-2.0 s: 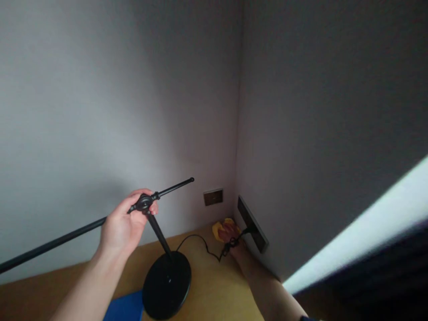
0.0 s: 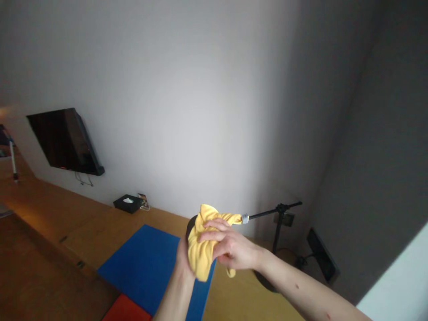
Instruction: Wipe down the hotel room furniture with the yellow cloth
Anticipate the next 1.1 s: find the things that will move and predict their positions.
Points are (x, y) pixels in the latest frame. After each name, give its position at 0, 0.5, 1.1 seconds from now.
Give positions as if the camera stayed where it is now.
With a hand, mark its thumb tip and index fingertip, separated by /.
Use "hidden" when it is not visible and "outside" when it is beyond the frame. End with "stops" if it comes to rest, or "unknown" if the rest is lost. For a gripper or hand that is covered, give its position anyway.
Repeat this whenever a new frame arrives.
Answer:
yellow cloth: (203, 241) (282, 211) (263, 259)
black desk lamp: (281, 209) (271, 209) (292, 197)
left hand: (200, 226)/(207, 217) (190, 224)/(200, 219) (250, 215)/(250, 215)
right hand: (215, 253)/(210, 261) (285, 222)/(279, 222) (259, 273)/(257, 263)

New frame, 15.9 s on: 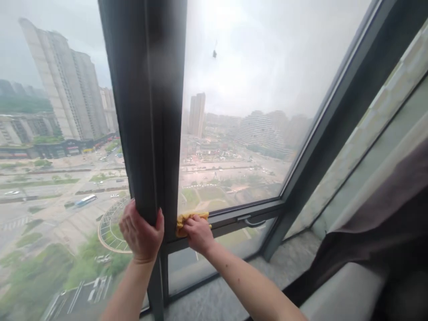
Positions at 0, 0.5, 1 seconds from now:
yellow cloth: (187, 221) (280, 199) (267, 218)
right hand: (187, 232)/(181, 229) (286, 201)/(279, 198) (267, 206)/(264, 207)

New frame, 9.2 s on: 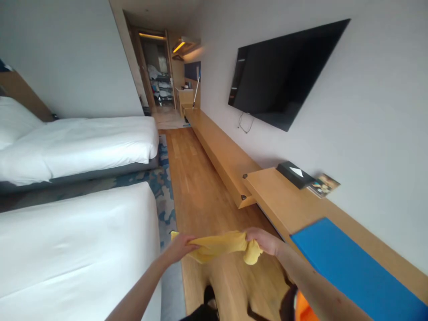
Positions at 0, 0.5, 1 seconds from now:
yellow cloth: (217, 245) (150, 172) (124, 144)

